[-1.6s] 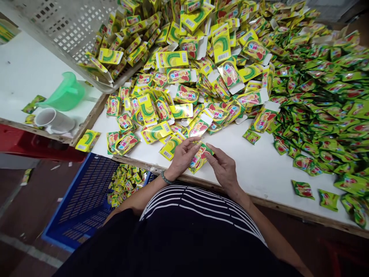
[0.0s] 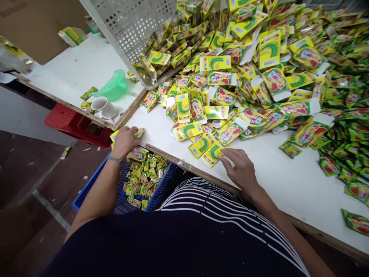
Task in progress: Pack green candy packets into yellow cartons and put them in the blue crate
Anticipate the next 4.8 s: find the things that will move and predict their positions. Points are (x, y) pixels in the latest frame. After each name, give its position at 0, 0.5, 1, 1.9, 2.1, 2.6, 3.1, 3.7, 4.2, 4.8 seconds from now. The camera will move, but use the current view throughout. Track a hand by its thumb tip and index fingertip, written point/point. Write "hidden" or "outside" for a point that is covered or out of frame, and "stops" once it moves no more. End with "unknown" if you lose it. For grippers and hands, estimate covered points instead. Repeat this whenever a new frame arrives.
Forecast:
yellow candy carton: (213, 154) (225, 149) (232, 157) (229, 155) (230, 154) (235, 156) (227, 157) (218, 155) (232, 162) (235, 148)
green candy packet: (290, 149) (290, 149) (290, 149) (251, 145) (249, 146) (251, 151) (238, 148) hidden hidden hidden
left hand: (136, 138)/(138, 131) (216, 162)/(216, 144) (241, 156)/(234, 142) (239, 150)/(230, 145) (239, 150)/(230, 146) (244, 148)/(237, 148) (241, 153)/(235, 147) (226, 152)/(223, 148) (243, 158)/(240, 146) (242, 142)/(234, 140)
right hand: (221, 157)/(218, 152) (222, 150)/(230, 141) (280, 159)/(275, 142) (250, 145)/(250, 139) (248, 145)/(247, 140) (250, 146)/(246, 144) (242, 147)/(237, 140) (240, 129)/(234, 123) (233, 127)/(231, 118) (252, 152)/(247, 137)

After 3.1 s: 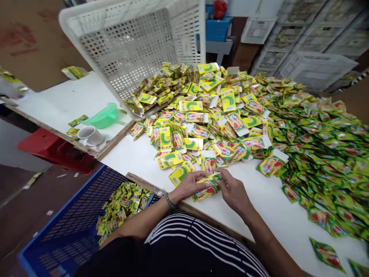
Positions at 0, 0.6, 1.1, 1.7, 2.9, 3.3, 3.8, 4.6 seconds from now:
yellow candy carton: (205, 189) (197, 186) (210, 194) (211, 180) (214, 188) (214, 190) (214, 193) (215, 190)
left hand: (214, 186)/(212, 178) (204, 183)/(202, 179) (218, 191)/(217, 177) (215, 175)/(211, 172) (222, 189)/(218, 180) (221, 185)/(220, 183) (223, 194)/(221, 186) (219, 179)/(217, 175)
right hand: (217, 180)/(212, 172) (217, 160)/(213, 154) (212, 158)/(210, 150) (229, 183)/(224, 168) (227, 177)/(224, 179) (225, 181)/(229, 174) (224, 191)/(222, 174) (223, 182)/(219, 179)

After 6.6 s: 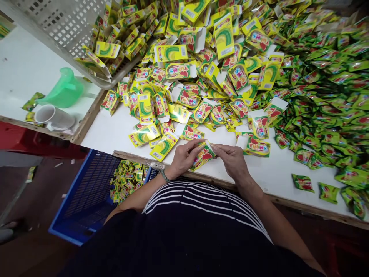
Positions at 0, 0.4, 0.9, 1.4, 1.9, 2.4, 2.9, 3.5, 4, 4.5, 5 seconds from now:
yellow candy carton: (202, 155) (202, 156) (187, 160) hidden hidden hidden hidden hidden hidden hidden hidden
yellow candy carton: hidden hidden hidden hidden hidden (203, 133) (208, 152) (201, 157) (204, 155) (208, 158) (214, 156)
small yellow packet: hidden hidden hidden hidden hidden hidden (233, 128) (224, 145) (221, 144) (216, 144) hidden
green candy packet: (302, 182) (302, 182) (302, 182) (302, 182) (302, 182) (302, 182) (302, 182) (302, 182) (302, 182) (302, 182) (298, 173)
left hand: (204, 148)/(205, 141) (203, 147)/(205, 141) (190, 148)/(191, 139) (146, 144)/(139, 127) (176, 128)/(167, 116) (213, 142)/(206, 132) (199, 154)/(210, 153) (206, 155)/(198, 145) (215, 157)/(207, 150) (220, 156)/(214, 151) (229, 147)/(220, 146)
right hand: (211, 147)/(207, 146) (212, 151)/(204, 146) (193, 157)/(186, 148) (175, 151)/(163, 142) (206, 143)/(210, 132) (220, 139)/(212, 139) (228, 132)/(233, 131) (222, 146)/(222, 144) (220, 144)/(217, 144) (214, 145)/(214, 141) (294, 169)/(297, 167)

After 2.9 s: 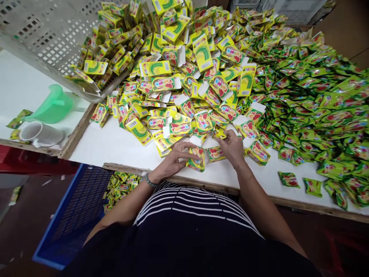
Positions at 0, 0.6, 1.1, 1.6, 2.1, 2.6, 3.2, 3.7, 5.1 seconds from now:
yellow candy carton: (196, 158) (192, 164) (194, 162) (197, 165) (203, 162) (197, 167) (193, 174) (191, 175) (194, 179)
small yellow packet: (220, 134) (212, 151) (209, 150) (204, 150) hidden hidden hidden hidden hidden
green candy packet: (289, 179) (289, 179) (289, 179) (289, 179) (284, 172) (236, 145) (204, 155) (210, 160) (207, 161)
left hand: (188, 161)/(198, 159) (196, 161)/(189, 152) (204, 163)/(197, 156) (207, 162)/(202, 157) (214, 152)/(208, 152) (206, 158)/(203, 156) (202, 168)/(200, 161) (202, 169)/(199, 162) (201, 175)/(204, 165)
right hand: (215, 138)/(220, 136) (210, 152)/(210, 150) (208, 150)/(206, 150) (202, 152)/(202, 147) (280, 168)/(283, 166) (237, 150)/(235, 143) (198, 158)/(201, 155) (207, 156)/(214, 157) (204, 170)/(205, 160)

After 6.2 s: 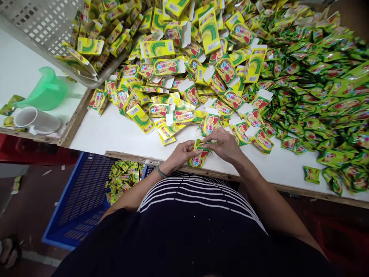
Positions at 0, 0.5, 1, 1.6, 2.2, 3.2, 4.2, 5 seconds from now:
yellow candy carton: (198, 156) (195, 157) (197, 158) (199, 157) (197, 157) (115, 167) hidden hidden
yellow candy carton: hidden hidden hidden hidden hidden hidden (211, 154) (201, 149)
small yellow packet: hidden hidden hidden hidden hidden (217, 140) (233, 129) (220, 146)
left hand: (207, 154)/(204, 149) (201, 153)/(195, 144) (200, 152)/(197, 148) (202, 154)/(192, 144) (201, 153)/(197, 142) (169, 147)/(167, 150) (213, 153)/(209, 149) (202, 144)/(200, 141)
right hand: (202, 144)/(201, 143) (199, 148)/(199, 149) (203, 148)/(200, 148) (200, 146)/(201, 147) (201, 146)/(199, 147) (216, 144)/(214, 136) (241, 125)/(236, 122) (220, 142)/(217, 142)

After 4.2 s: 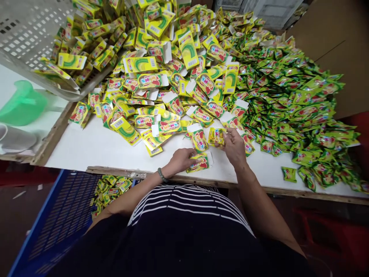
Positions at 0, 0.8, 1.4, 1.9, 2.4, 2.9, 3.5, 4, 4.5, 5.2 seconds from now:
yellow candy carton: (199, 162) (188, 158) (189, 162) (193, 162) (193, 161) (188, 162) (181, 165) (180, 163) (180, 163) (177, 159)
small yellow packet: (217, 137) (207, 154) (202, 153) (207, 155) (207, 151) hidden hidden hidden hidden hidden
green candy packet: hidden hidden hidden hidden (265, 147) (205, 146) (195, 152) (188, 150) hidden hidden
left hand: (200, 161)/(197, 158) (188, 154)/(187, 150) (198, 160)/(194, 153) (203, 157)/(199, 154) (198, 156)/(194, 150) (195, 155)/(191, 151) (188, 159)/(187, 153) (188, 158)/(188, 149) (188, 159)/(186, 151) (183, 153)/(177, 144)
right hand: (224, 133)/(219, 130) (206, 150)/(204, 150) (201, 144)/(205, 143) (204, 148)/(205, 146) (260, 139)/(265, 141) (205, 147)/(211, 149) (192, 153)/(196, 156) (193, 147)/(193, 145) (186, 155)/(184, 147) (185, 151)/(184, 149)

